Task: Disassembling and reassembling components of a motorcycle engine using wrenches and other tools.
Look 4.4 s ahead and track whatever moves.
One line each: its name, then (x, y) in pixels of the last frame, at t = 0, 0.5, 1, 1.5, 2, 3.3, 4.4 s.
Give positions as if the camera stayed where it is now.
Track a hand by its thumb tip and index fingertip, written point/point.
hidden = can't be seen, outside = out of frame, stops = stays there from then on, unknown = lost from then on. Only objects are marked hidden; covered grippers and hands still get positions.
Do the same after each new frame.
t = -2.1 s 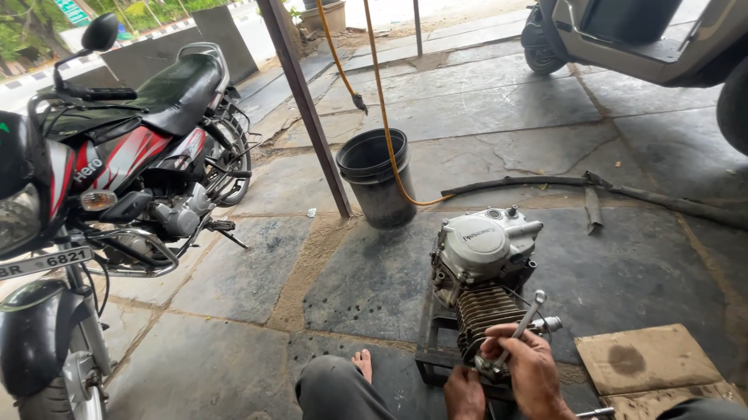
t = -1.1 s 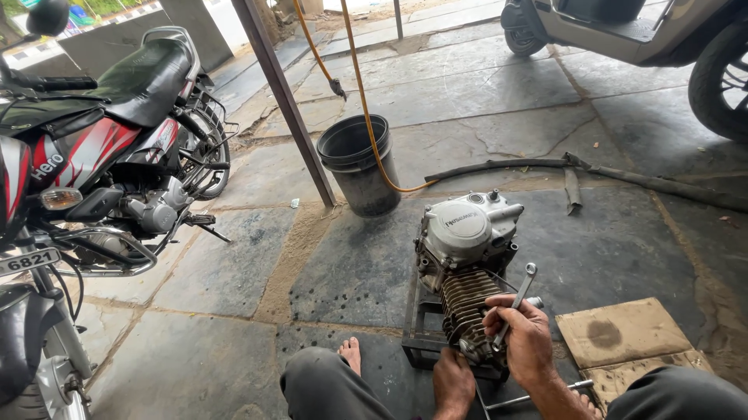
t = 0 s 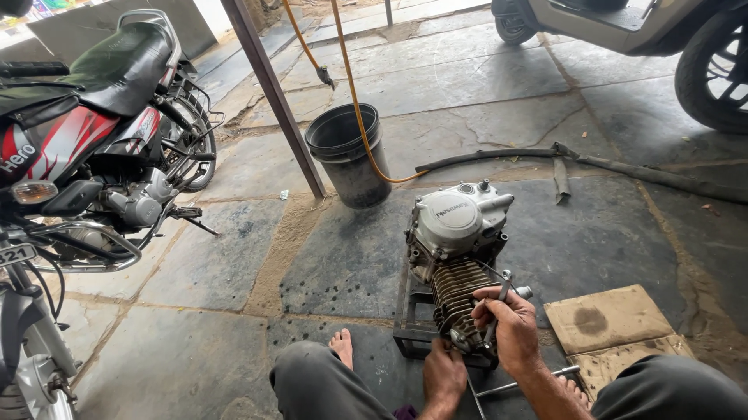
silver socket-end wrench: (499, 304) (495, 311) (496, 315) (492, 318) (492, 325) (493, 325) (505, 324)
right hand: (489, 301)/(477, 296) (487, 303)/(474, 297) (490, 301)/(477, 295) (489, 300)/(475, 296) (488, 301)/(475, 296) (490, 300)/(478, 295) (504, 296)/(493, 293)

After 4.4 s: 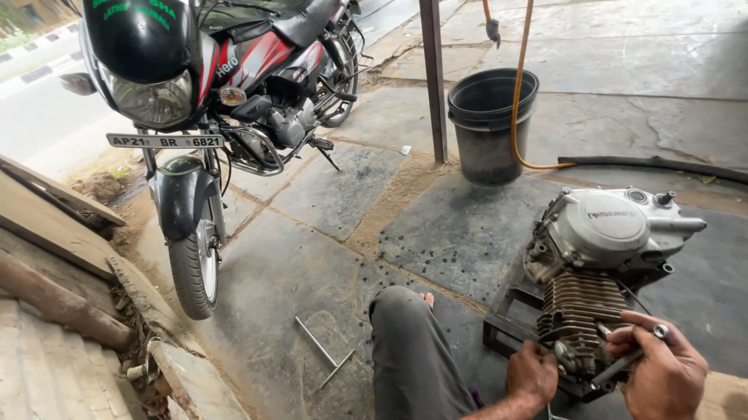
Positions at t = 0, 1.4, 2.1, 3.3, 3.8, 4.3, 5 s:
silver socket-end wrench: (629, 358) (612, 356) (612, 354) (611, 353) (624, 346) (639, 341) (649, 342)
left hand: (548, 353)/(544, 356) (538, 351)/(535, 355) (539, 358)/(536, 358) (538, 351)/(536, 364) (536, 348)/(533, 350) stops
right hand: (640, 328)/(625, 319) (622, 328)/(607, 315) (621, 327)/(605, 315) (619, 326)/(604, 313) (640, 319)/(626, 305) (662, 316)/(648, 303) (673, 316)/(662, 302)

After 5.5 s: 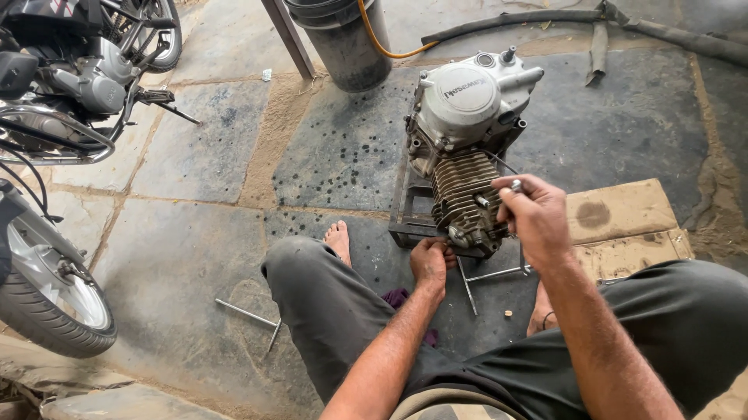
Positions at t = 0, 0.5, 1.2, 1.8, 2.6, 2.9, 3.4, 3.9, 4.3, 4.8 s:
silver socket-end wrench: (514, 210) (500, 202) (503, 198) (485, 214) (488, 217) (483, 217) (483, 219) (477, 221) stops
left hand: (443, 243)/(447, 241) (437, 239)/(445, 231) (454, 231)/(451, 241) (457, 234)/(452, 242) (470, 239)/(458, 251) (466, 240)/(454, 243) (465, 235)/(456, 248) (460, 234)/(454, 248) (465, 240)/(450, 240) (459, 233)/(455, 240)
right hand: (508, 189)/(497, 183) (482, 196)/(475, 197) (487, 193)/(479, 194) (472, 213)/(480, 207) (474, 218)/(485, 217) (468, 218)/(479, 213) (467, 219)/(477, 216) (461, 221)/(472, 218) (460, 221)/(471, 218) (461, 220)/(474, 224)

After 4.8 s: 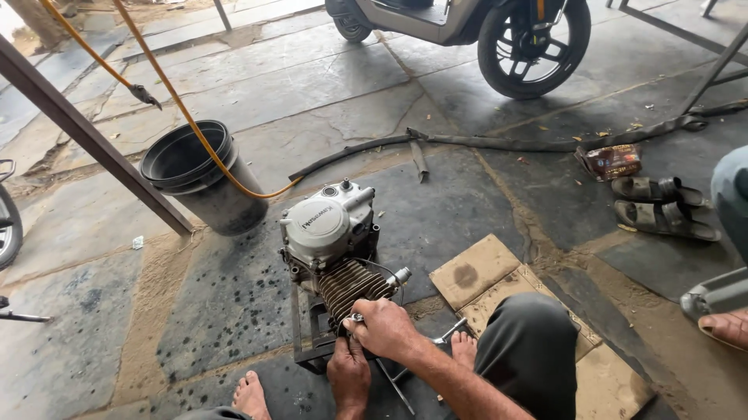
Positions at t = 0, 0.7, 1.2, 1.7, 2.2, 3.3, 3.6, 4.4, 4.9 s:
left hand: (354, 333)/(354, 341) (360, 335)/(355, 342) (355, 332)/(360, 345) (369, 328)/(366, 346) (365, 332)/(361, 346) (368, 331)/(360, 341) (370, 332)/(363, 339) (357, 330)/(365, 346) (363, 335)/(362, 347)

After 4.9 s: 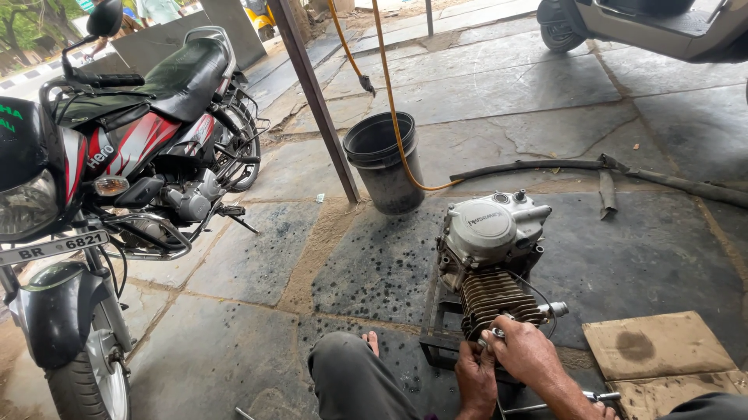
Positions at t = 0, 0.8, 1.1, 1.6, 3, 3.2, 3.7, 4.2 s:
silver socket-end wrench: (497, 333) (495, 332) (496, 334) (496, 335) (493, 351) (491, 353) (489, 351) (480, 363)
left hand: (492, 342)/(486, 354) (490, 340)/(485, 350) (483, 335)/(488, 351) (487, 336)/(490, 355) (480, 341)/(483, 351) (474, 338)/(479, 351) (472, 339)/(481, 352) (466, 338)/(477, 350)
right hand: (485, 333)/(497, 336) (485, 336)/(495, 336) (485, 336)/(495, 337) (485, 336)/(495, 336) (487, 355)/(499, 355) (487, 362)/(496, 356) (491, 357)/(496, 348) (488, 359)/(484, 350)

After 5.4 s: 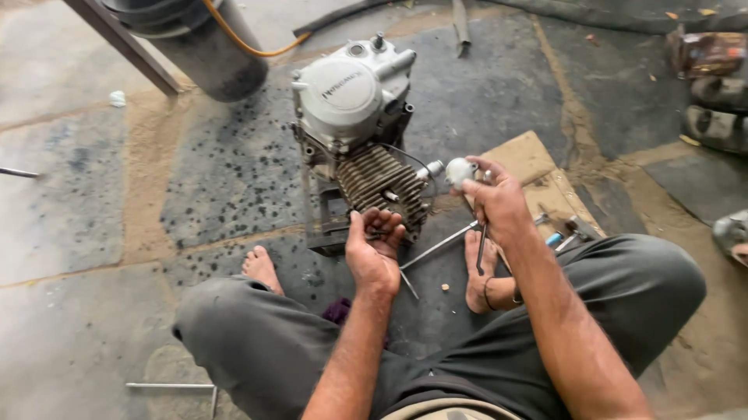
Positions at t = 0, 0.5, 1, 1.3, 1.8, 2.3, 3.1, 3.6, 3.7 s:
silver socket-end wrench: (482, 239) (497, 265) (493, 253) (482, 204) (429, 235) (427, 244) (487, 279) (495, 265) (514, 256)
small round metal engine cover: (459, 173) (507, 230) (496, 215) (499, 218) (504, 224) stops
small dark bolts: (375, 232) (384, 232) (394, 232) (409, 222) (407, 233) hidden hidden (495, 243) (495, 243)
left hand: (354, 216)/(375, 213) (368, 209)/(378, 209) (366, 206)/(388, 200) (347, 214)/(388, 185) (363, 223)/(402, 197) (420, 223)/(411, 210) (484, 330)/(476, 292) (476, 321)/(474, 274) (463, 305)/(461, 257)
right hand: (462, 187)/(463, 164) (511, 225)/(505, 222) (494, 211)/(496, 213) (453, 181)/(450, 174) (414, 240)/(414, 225) (431, 245)/(428, 234) (516, 254)/(512, 252) (535, 249)/(528, 245) (545, 235)/(539, 232)

